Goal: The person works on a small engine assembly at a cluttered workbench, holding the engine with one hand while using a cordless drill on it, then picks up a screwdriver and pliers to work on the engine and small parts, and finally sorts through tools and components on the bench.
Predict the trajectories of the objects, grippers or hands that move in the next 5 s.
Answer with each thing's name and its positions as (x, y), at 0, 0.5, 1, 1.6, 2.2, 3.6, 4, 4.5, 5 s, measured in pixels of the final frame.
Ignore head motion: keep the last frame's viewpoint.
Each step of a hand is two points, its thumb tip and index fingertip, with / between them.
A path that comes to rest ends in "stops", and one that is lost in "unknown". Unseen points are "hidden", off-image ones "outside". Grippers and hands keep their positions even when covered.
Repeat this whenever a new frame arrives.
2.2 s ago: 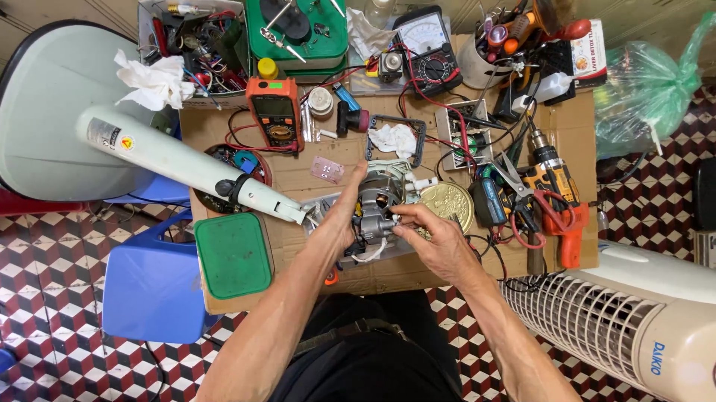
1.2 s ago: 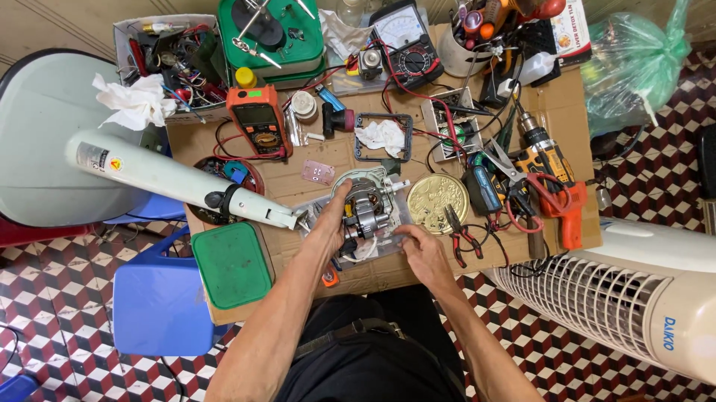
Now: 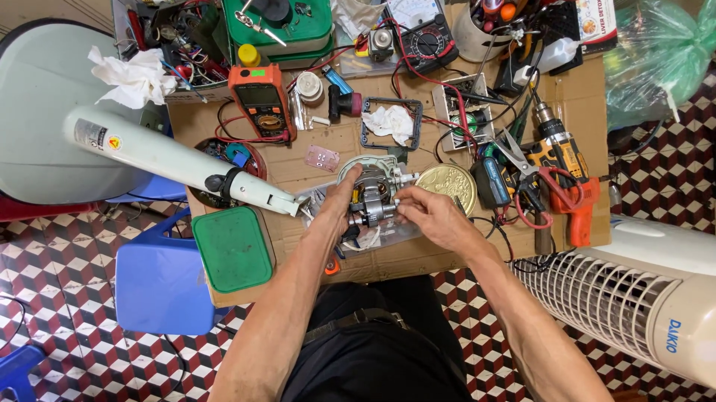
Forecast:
crumpled stained white tissue: (389, 122) (389, 122) (389, 122) (389, 122) (389, 122) (389, 122) (389, 122) (373, 125) (387, 105)
left hand: (359, 165)/(365, 182) (359, 164)/(364, 181) (359, 165)/(363, 182) (358, 164)/(362, 181) (361, 164)/(357, 182) (395, 227)/(377, 194) (389, 223)/(351, 194) (278, 260)/(324, 209) (257, 166)/(295, 137)
right hand: (402, 210)/(396, 204) (401, 200)/(396, 203) (399, 201)/(394, 203) (398, 200)/(394, 202) (400, 203)/(397, 203) (455, 208)/(446, 193) (513, 199)/(485, 186) (398, 144)/(394, 129) (399, 117)/(403, 112)

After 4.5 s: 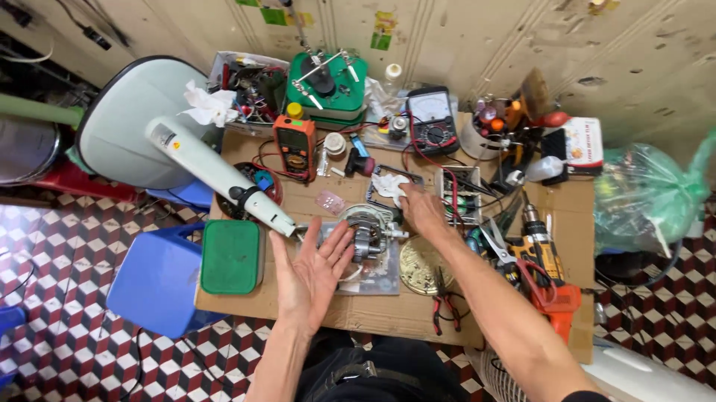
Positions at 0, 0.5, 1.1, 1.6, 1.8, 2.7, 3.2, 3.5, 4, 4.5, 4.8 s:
yellow and black cordless drill: (536, 248) (536, 248) (536, 248) (536, 248) (536, 248) (536, 248) (536, 248) (533, 246) (547, 253) (628, 352) (482, 397)
crumpled stained white tissue: (389, 184) (405, 172) (425, 238) (434, 255) (421, 254) (396, 167) stops
red-handled scissors: (517, 266) (517, 266) (517, 266) (517, 266) (517, 266) (517, 266) (456, 245) (457, 242) (485, 227) (493, 227) (493, 227)
left hand: (270, 233)/(320, 217) (282, 165)/(318, 161) (370, 215)/(384, 197) (414, 249)/(418, 232) (416, 255)/(419, 237) (405, 209)/(392, 183) (365, 262)/(350, 232) (336, 303)/(316, 276) (322, 316)/(308, 287) (356, 258)/(345, 203) (360, 271)/(375, 209)
right hand: (401, 197)/(401, 186) (408, 179)/(413, 176) (454, 236)/(449, 228) (473, 251)/(469, 250) (446, 251)/(443, 245) (561, 296)/(545, 294) (523, 271)/(515, 270) (504, 241)/(506, 244) (533, 252)/(532, 250) (568, 355)/(591, 356) (461, 377)/(481, 361)

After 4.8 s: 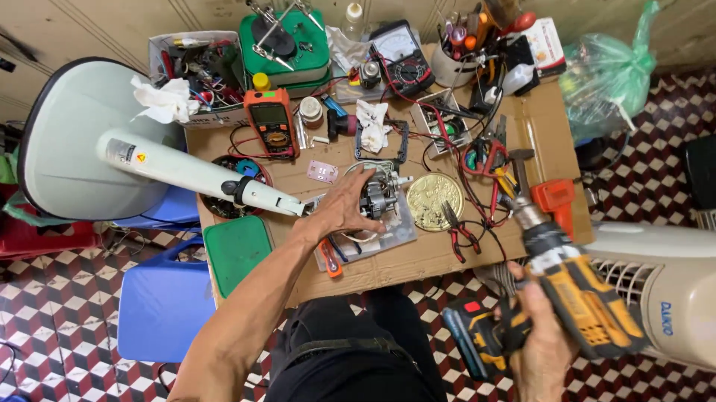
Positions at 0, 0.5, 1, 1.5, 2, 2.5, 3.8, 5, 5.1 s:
yellow and black cordless drill: (563, 296) (460, 277) (442, 262) (438, 257) (434, 249) (421, 248) (417, 247) (411, 235) (410, 237)
left hand: (381, 235)/(372, 169) (362, 241)/(343, 172) (360, 224)/(344, 215) (354, 222)/(346, 166) (383, 223)/(371, 167) (379, 219)/(367, 167) (390, 218)/(368, 166) (386, 205)/(350, 163) (388, 209)/(353, 169)
right hand: (536, 286)/(543, 266) (434, 287)/(436, 275) (418, 277)/(421, 264) (413, 274)/(417, 265) (407, 267)/(407, 264) (399, 276)/(403, 265) (398, 285)/(401, 274) (395, 275)/(395, 275) (393, 274)/(393, 271)

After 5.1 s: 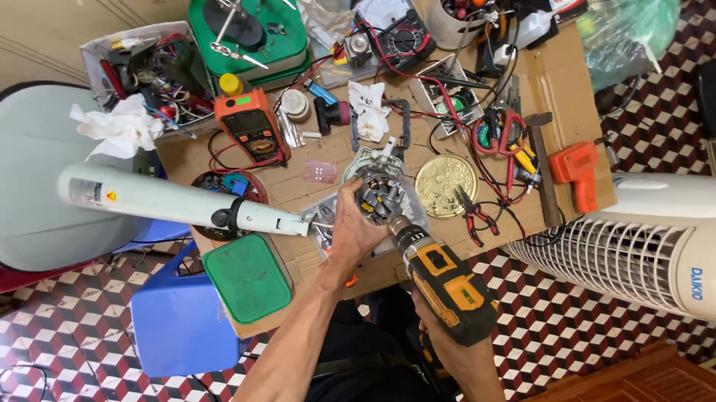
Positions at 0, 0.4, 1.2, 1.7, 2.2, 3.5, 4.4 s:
metal fan motor assembly: (377, 193) (378, 190) (381, 191) (382, 192) (382, 193) (418, 206) (369, 192)
yellow and black cordless drill: (444, 286) (452, 276) (467, 276) (469, 278) (468, 281) (523, 328) (556, 176)
left hand: (402, 223)/(357, 181) (408, 219)/(359, 168) (407, 222)/(367, 171) (408, 223)/(368, 170) (401, 224)/(368, 170) (432, 235)/(421, 184) (393, 213)/(348, 176)
right hand: (419, 303)/(418, 298) (416, 288)/(416, 294) (435, 286)/(432, 289) (435, 288)/(435, 299) (436, 289)/(433, 296) (480, 326)/(483, 307) (544, 174)/(536, 169)

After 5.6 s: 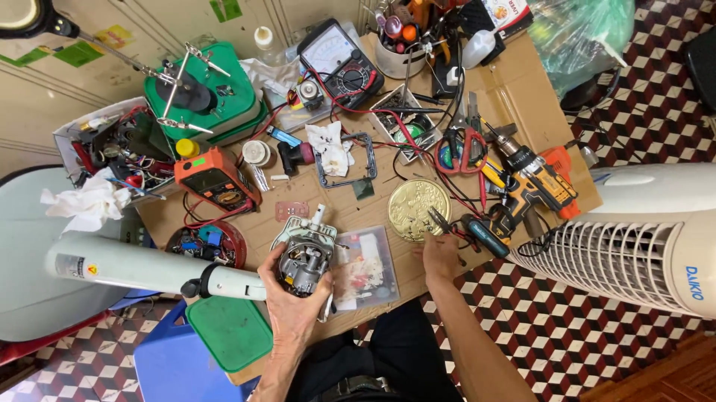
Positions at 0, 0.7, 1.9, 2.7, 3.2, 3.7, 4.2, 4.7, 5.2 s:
metal fan motor assembly: (304, 258) (302, 252) (305, 253) (306, 254) (308, 252) (334, 223) (334, 240) (332, 231) (341, 235)
round gold tin lid: (420, 210) (420, 210) (420, 210) (401, 194) (350, 192) (337, 193) stops
small dark green sandpaper piece: (362, 189) (362, 190) (375, 154) stops
left hand: (329, 278)/(279, 247) (328, 271)/(279, 242) (329, 270)/(282, 243) (330, 272)/(284, 243) (332, 270)/(287, 239) (352, 247)/(316, 209) (358, 253)/(325, 223) (350, 248)/(327, 220) (369, 266)/(327, 218)
right hand: (426, 231)/(429, 235) (358, 214)/(359, 204) (440, 183)/(442, 173) (430, 181)/(436, 180) (380, 182)/(386, 183) (440, 257)/(441, 249) (345, 253)/(351, 240) (342, 237)/(355, 237) (367, 179)/(371, 173)

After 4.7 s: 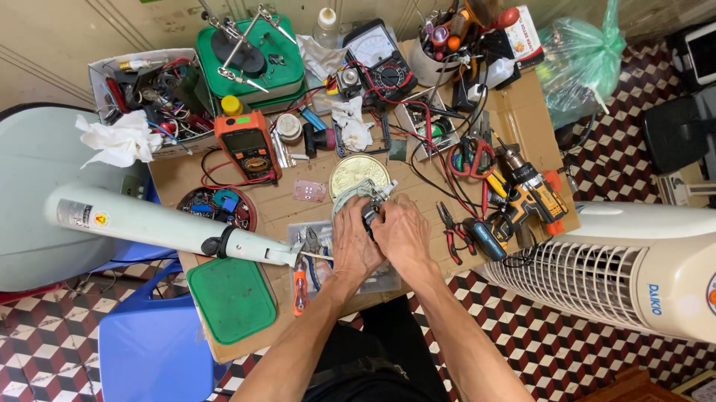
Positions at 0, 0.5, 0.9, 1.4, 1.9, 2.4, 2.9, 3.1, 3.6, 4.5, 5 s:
metal fan motor assembly: (367, 209) (376, 213) (384, 212) (378, 213) (376, 222) (372, 217) (375, 215) (376, 217) (374, 216) (374, 228) (374, 226)
yellow and black cordless drill: (529, 195) (529, 195) (523, 199) (549, 211) (482, 337) (455, 308) (459, 302) (444, 308) (460, 305) (452, 318) (446, 322)
left hand: (382, 226)/(365, 197) (399, 244)/(365, 195) (401, 243)/(373, 195) (396, 247)/(368, 193) (395, 257)/(371, 198) (391, 252)/(368, 195) (392, 252)/(366, 193) (395, 252)/(365, 193) (392, 253)/(367, 193) (391, 261)/(369, 202) (390, 262)/(369, 203)
right hand: (377, 215)/(387, 217) (404, 166)/(405, 162) (515, 223)/(518, 230) (518, 221)/(528, 220) (445, 342)/(445, 342) (426, 316)/(425, 316) (428, 311)/(429, 311) (416, 324)/(421, 318) (428, 312)/(430, 312) (429, 338)/(429, 317) (432, 346)/(425, 332)

